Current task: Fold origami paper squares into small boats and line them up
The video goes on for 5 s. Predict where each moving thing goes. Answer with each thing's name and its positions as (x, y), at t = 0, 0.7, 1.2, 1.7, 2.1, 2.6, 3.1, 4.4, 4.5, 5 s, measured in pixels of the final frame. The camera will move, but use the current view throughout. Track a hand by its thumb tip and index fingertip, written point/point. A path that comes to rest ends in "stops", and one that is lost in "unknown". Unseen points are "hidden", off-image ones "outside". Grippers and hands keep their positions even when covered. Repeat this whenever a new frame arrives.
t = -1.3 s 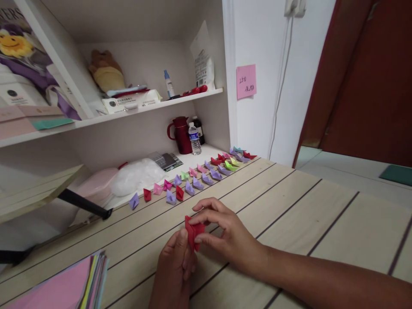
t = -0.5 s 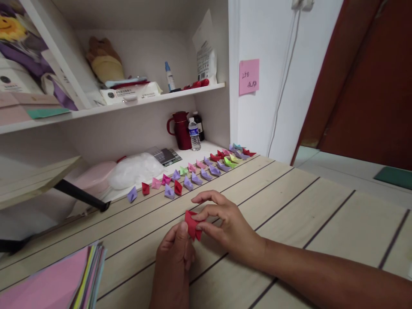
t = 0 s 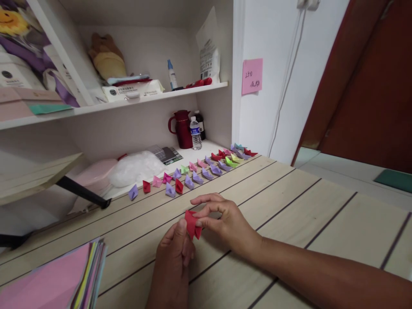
red folded origami paper: (192, 225) (209, 236) (209, 242) (206, 242) (210, 243) (212, 242) (213, 240) (212, 237) (214, 237) (215, 236)
left hand: (186, 219)/(186, 245) (198, 233)/(193, 223) (202, 236)/(202, 232) (196, 238)/(205, 235) (200, 238)/(210, 241) (198, 245)/(210, 245) (201, 251)/(211, 248) (198, 252)/(205, 238) (197, 251)/(203, 240) (204, 252)/(214, 244)
right hand: (195, 221)/(196, 224) (207, 230)/(207, 233) (205, 235)/(206, 239) (208, 234)/(207, 238) (210, 235)/(208, 240) (214, 238)/(208, 238) (218, 239)/(209, 240) (220, 235)/(205, 232) (219, 231)/(203, 219) (219, 230)/(213, 222)

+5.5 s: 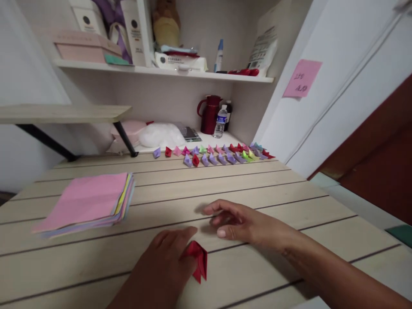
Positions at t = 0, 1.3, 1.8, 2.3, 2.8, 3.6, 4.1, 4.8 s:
red folded origami paper: (198, 259) (196, 263) (197, 261) (198, 260) (199, 257) (195, 257) (194, 263) (219, 235)
left hand: (182, 262)/(192, 269) (177, 288)/(192, 271) (173, 290)/(195, 265) (176, 277)/(188, 252) (185, 271)/(195, 260) (185, 265)/(187, 256) (188, 268)/(192, 260) (198, 253)/(188, 230)
right hand: (217, 238)/(204, 215) (204, 258)/(199, 259) (204, 257)/(191, 255) (198, 256)/(197, 260) (205, 259)/(196, 232) (203, 274)/(187, 249) (203, 262)/(191, 240) (217, 229)/(214, 214)

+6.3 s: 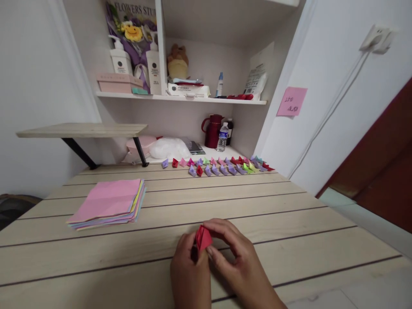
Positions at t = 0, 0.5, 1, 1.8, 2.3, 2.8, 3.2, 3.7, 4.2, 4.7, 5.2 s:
red folded origami paper: (203, 238) (200, 242) (199, 240) (209, 237) (210, 245) (209, 255) (213, 258) (217, 263) (228, 245) (214, 251) (231, 239)
left hand: (202, 247)/(206, 235) (200, 248)/(207, 235) (201, 241)/(205, 227) (205, 241)/(204, 234) (214, 245)/(201, 237) (212, 256)/(211, 257) (210, 260)/(209, 261) (207, 256)/(213, 272) (224, 268)/(223, 267) (215, 259)/(204, 256) (222, 264)/(221, 261)
right hand: (212, 246)/(203, 227) (212, 253)/(199, 231) (213, 244)/(202, 225) (220, 244)/(209, 235) (225, 246)/(214, 248) (220, 256)/(212, 239) (211, 275)/(213, 261) (215, 273)/(229, 277) (234, 239)/(237, 258) (222, 251)/(217, 261) (237, 237)/(234, 256)

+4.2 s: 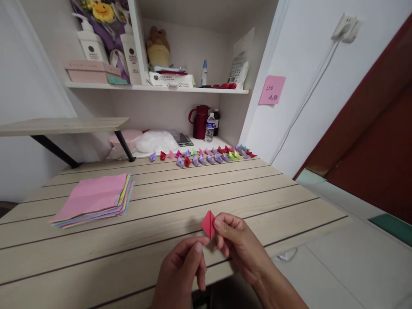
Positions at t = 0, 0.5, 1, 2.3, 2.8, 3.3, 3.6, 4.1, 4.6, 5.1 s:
red folded origami paper: (209, 224) (197, 231) (211, 219) (200, 233) (199, 235) (202, 234) (198, 235) (193, 236) (195, 239) (193, 240)
left hand: (203, 242)/(205, 243) (196, 236)/(189, 236) (202, 240)/(203, 238) (196, 231)/(192, 260) (194, 234)/(192, 264) (198, 236)/(197, 266) (197, 235)/(199, 255) (191, 235)/(196, 257) (191, 234)/(190, 262) (193, 236)/(185, 260)
right hand: (213, 218)/(217, 234) (204, 230)/(200, 239) (216, 216)/(215, 233) (208, 229)/(201, 237) (213, 230)/(206, 219) (208, 237)/(204, 226) (208, 242)/(200, 232) (199, 244)/(198, 222) (201, 237)/(196, 226) (201, 240)/(197, 228)

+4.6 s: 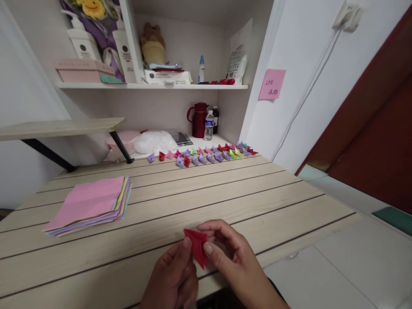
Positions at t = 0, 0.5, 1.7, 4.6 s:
red folded origami paper: (196, 245) (195, 247) (199, 243) (197, 228)
right hand: (204, 243)/(197, 231) (203, 246)/(198, 233) (208, 244)/(198, 237) (201, 223)/(198, 225)

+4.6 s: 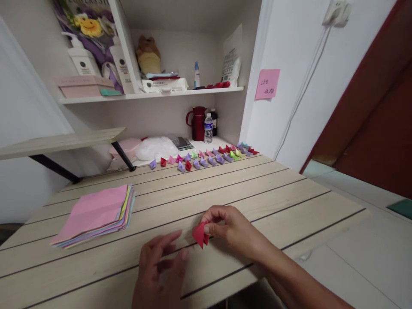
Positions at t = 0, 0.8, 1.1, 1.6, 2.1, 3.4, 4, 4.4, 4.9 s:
red folded origami paper: (201, 234) (195, 252) (193, 250) (192, 243) (194, 250) (196, 253) (195, 254) (197, 254) (196, 249)
left hand: (190, 249)/(179, 238) (192, 246)/(192, 258) (188, 239)/(189, 254) (190, 249)/(190, 238) (189, 240)/(191, 245) (190, 265)/(194, 256) (192, 258)/(195, 256) (190, 257)/(196, 253) (195, 254)/(196, 251)
right hand: (204, 229)/(201, 231) (192, 247)/(193, 251) (187, 243)/(195, 249) (199, 234)/(196, 243) (197, 238)/(195, 249) (195, 248)/(197, 256) (197, 248)/(199, 257) (198, 249)/(200, 257) (195, 246)/(199, 258)

